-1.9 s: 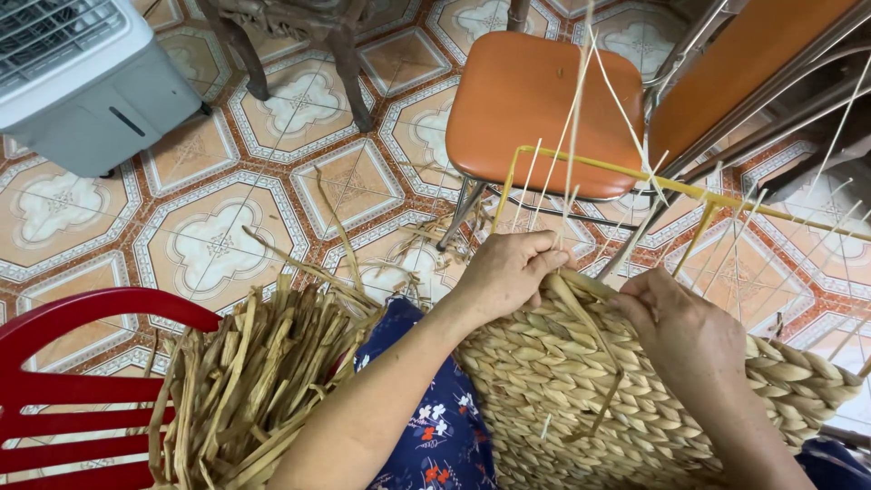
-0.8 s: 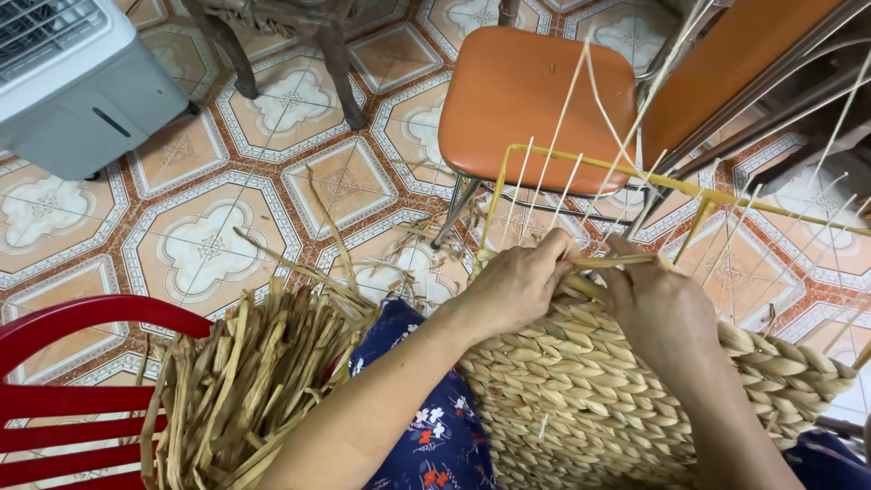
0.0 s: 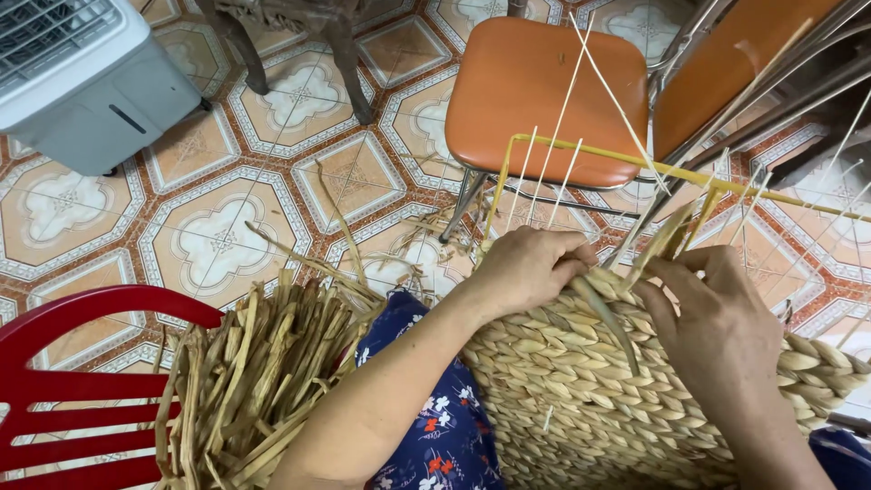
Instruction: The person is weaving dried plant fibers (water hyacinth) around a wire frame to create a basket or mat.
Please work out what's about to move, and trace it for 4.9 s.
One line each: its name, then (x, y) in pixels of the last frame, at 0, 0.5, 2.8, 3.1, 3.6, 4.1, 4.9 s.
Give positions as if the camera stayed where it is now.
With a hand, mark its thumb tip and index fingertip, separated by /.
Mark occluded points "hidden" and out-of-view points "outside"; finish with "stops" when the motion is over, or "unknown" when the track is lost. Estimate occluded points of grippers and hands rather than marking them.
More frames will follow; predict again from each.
left hand: (582, 264)/(584, 262) (585, 255)/(583, 254) (595, 253)/(588, 247) (590, 257)/(592, 254) (595, 264)/(592, 251) (612, 274)/(622, 267) (597, 258)/(596, 231)
right hand: (639, 290)/(654, 269) (726, 331)/(738, 334) unknown

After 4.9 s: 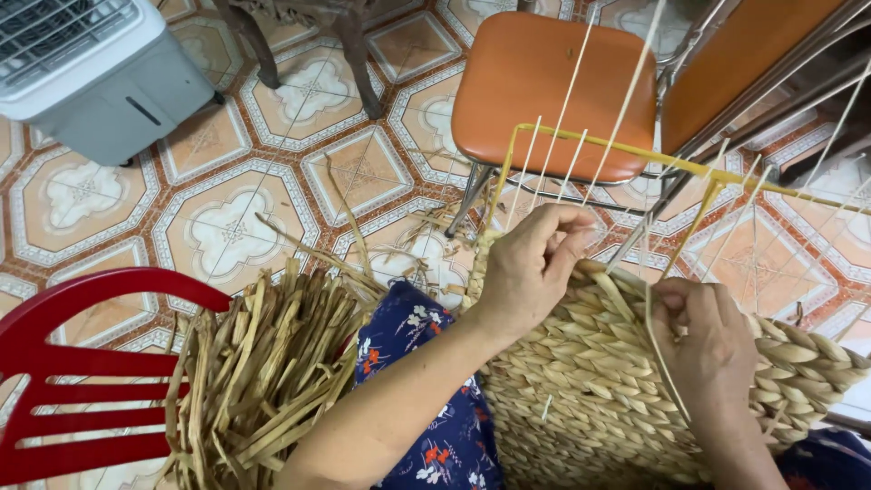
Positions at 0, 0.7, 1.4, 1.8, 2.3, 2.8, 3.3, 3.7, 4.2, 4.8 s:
woven basket on yellow wire frame: (633, 340) (603, 333) (630, 348) (634, 351) (668, 358) (661, 355) (647, 349) stops
dried water hyacinth strand: hidden hidden (251, 333) (416, 354) (693, 391) (746, 393) (824, 396) (822, 393) (862, 424) (835, 424)
left hand: (596, 247)/(597, 220) (293, 300)/(294, 293) (258, 243)/(250, 243) (482, 214)/(492, 198) (631, 280)/(639, 273) (628, 273)/(626, 261) (607, 287)/(607, 280) (620, 302)/(614, 295) (636, 274)/(633, 259) (633, 259)/(630, 253)
right hand: (654, 310)/(666, 293) (677, 310)/(677, 307) (667, 308)/(672, 301) (665, 310)/(671, 298) outside unknown

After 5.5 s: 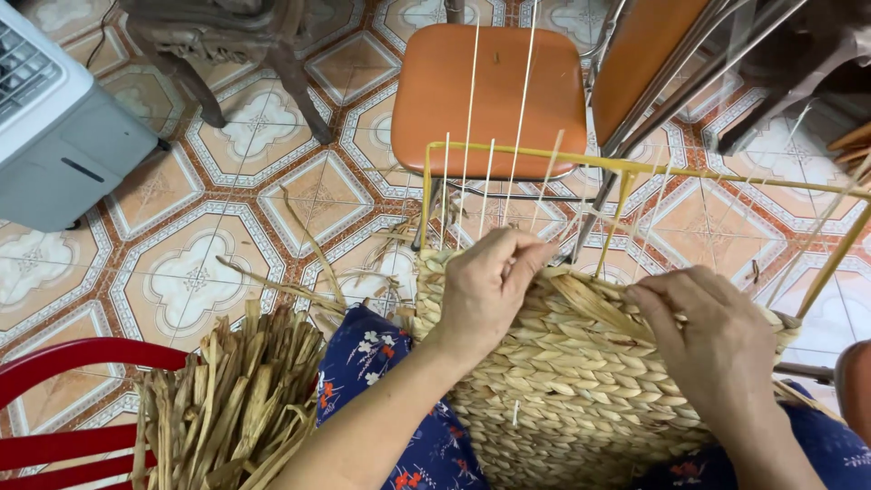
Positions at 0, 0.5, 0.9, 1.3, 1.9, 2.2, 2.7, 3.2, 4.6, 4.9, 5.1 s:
dried water hyacinth strand: (789, 392) (763, 392) (784, 370) (777, 343) (732, 235) (740, 282) (603, 218) (625, 211) hidden (757, 332) (751, 332)
left hand: (562, 255)/(554, 246) (589, 253)/(581, 250) (595, 268)/(595, 269) (605, 280)/(587, 281) (595, 243)/(591, 227) (595, 257)/(606, 257) (593, 236)/(584, 240) (487, 175)/(490, 173) (563, 223)/(565, 206) (555, 209)/(558, 192) (611, 275)/(633, 262)
right hand: (631, 296)/(642, 286) (600, 321)/(621, 304) (617, 291)/(624, 269) (637, 276)/(666, 265) (627, 252)/(623, 220) (644, 245)/(634, 244) (687, 275)/(673, 273) (738, 292)/(720, 288) unknown

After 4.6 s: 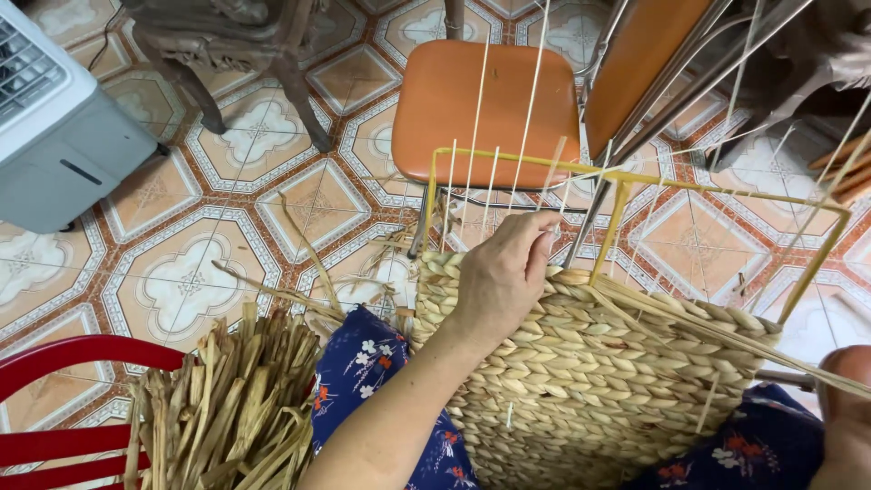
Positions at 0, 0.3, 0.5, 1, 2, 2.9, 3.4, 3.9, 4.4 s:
dried water hyacinth strand: hidden (736, 342) (731, 342) (779, 381) (760, 391) (748, 383) (743, 381) (746, 380) (755, 378)
left hand: (551, 237)/(553, 221) (543, 223)/(546, 208) (597, 287)/(617, 274) (605, 282)/(606, 272) (609, 274)/(612, 260) (569, 207)/(545, 190) (572, 173)/(557, 175) (572, 154)/(561, 154) (429, 202)/(420, 179)

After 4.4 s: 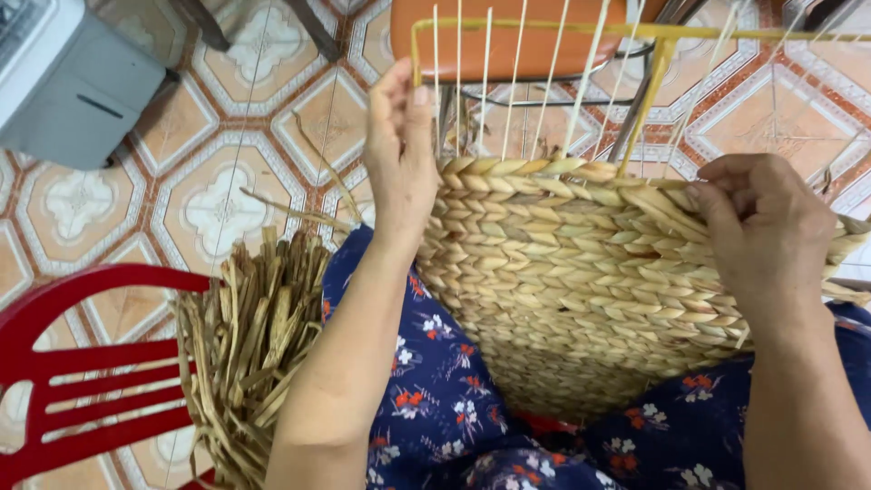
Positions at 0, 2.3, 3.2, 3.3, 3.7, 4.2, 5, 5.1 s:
woven basket on yellow wire frame: (615, 248) (599, 271) (652, 267) (654, 269) (634, 277) stops
dried water hyacinth strand: (837, 290) (717, 239) (773, 264) (779, 268) (721, 239) hidden hidden hidden
dried water hyacinth strand: hidden (197, 144) (632, 270) (696, 289) outside outside stops
left hand: (423, 95)/(412, 66) (209, 155)/(207, 155) (639, 210)/(661, 193) (681, 219)/(704, 198) (692, 240)/(683, 221) (680, 240)/(679, 225) (657, 220)/(654, 212) (649, 225)/(648, 219)
right hand: (700, 185)/(715, 174) (783, 218)/(776, 206) unknown

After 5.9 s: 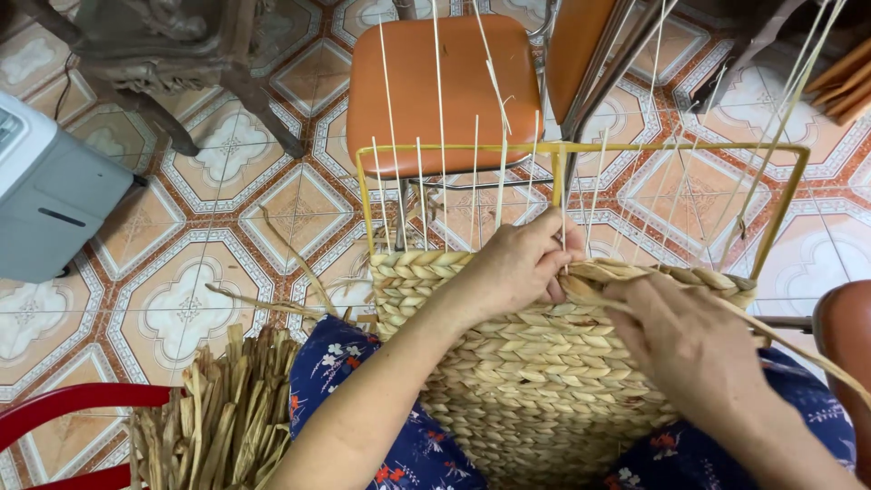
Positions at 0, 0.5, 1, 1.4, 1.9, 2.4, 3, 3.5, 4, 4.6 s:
dried water hyacinth strand: (769, 333) (745, 275) (735, 347) (739, 349) (791, 255) (783, 347) (784, 294) (792, 267) (790, 250) (780, 266)
left hand: (577, 254)/(572, 247) (573, 259)/(568, 253) (573, 268)/(575, 250) (576, 266)/(579, 252) (596, 253)/(592, 258) (594, 273)/(604, 265) (588, 257)/(589, 228) (605, 241)/(591, 232) (618, 254)/(603, 252) (600, 261)/(585, 247)
right hand: (619, 307)/(627, 294) (627, 284)/(624, 247) (619, 241)/(629, 223) (633, 240)/(628, 234) (742, 274)/(693, 244) (726, 370)/(707, 326) (754, 334)/(722, 323) (626, 292)/(641, 282) (663, 306)/(669, 287) (730, 400)/(681, 379)

